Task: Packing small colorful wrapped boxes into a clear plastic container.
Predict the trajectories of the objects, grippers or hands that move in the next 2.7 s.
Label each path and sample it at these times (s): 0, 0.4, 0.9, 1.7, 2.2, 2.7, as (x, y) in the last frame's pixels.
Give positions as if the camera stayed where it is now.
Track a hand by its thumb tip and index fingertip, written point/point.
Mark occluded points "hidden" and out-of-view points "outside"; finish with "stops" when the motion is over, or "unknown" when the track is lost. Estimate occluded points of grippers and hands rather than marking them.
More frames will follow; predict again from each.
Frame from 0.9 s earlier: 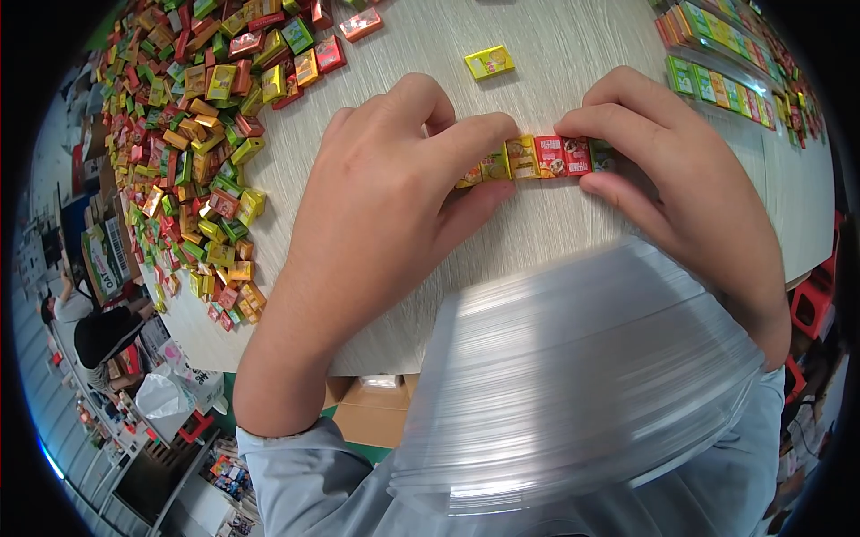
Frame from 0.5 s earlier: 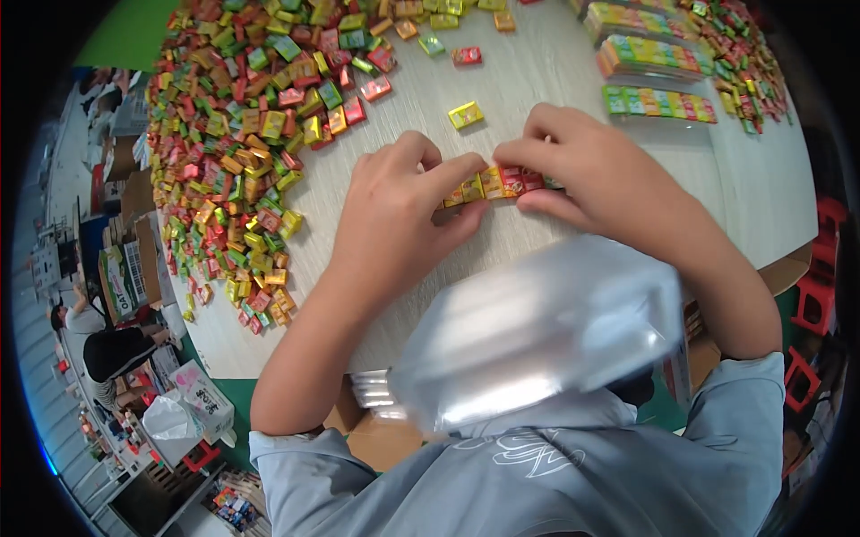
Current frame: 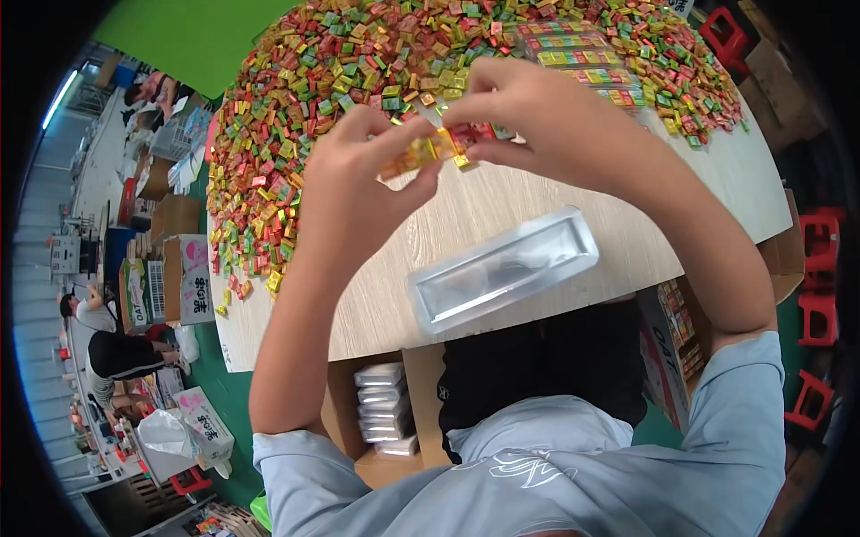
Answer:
row of colorful wrapped boxes: (443, 144) (510, 231) (493, 268) (490, 263) (495, 257) (625, 118)
clear plastic tray: (504, 270) (504, 270) (504, 270) (492, 277) (499, 272) (627, 123)
left hand: (428, 168)/(429, 131) (473, 258)/(484, 214) (479, 294)/(452, 267) (456, 302)/(388, 242) (457, 281)/(357, 226) (408, 310)/(323, 233)
right hand: (479, 156)/(457, 129) (546, 250)/(526, 204) (549, 290)/(523, 254) (536, 266)/(528, 193) (534, 247)/(518, 187) (664, 138)/(664, 119)

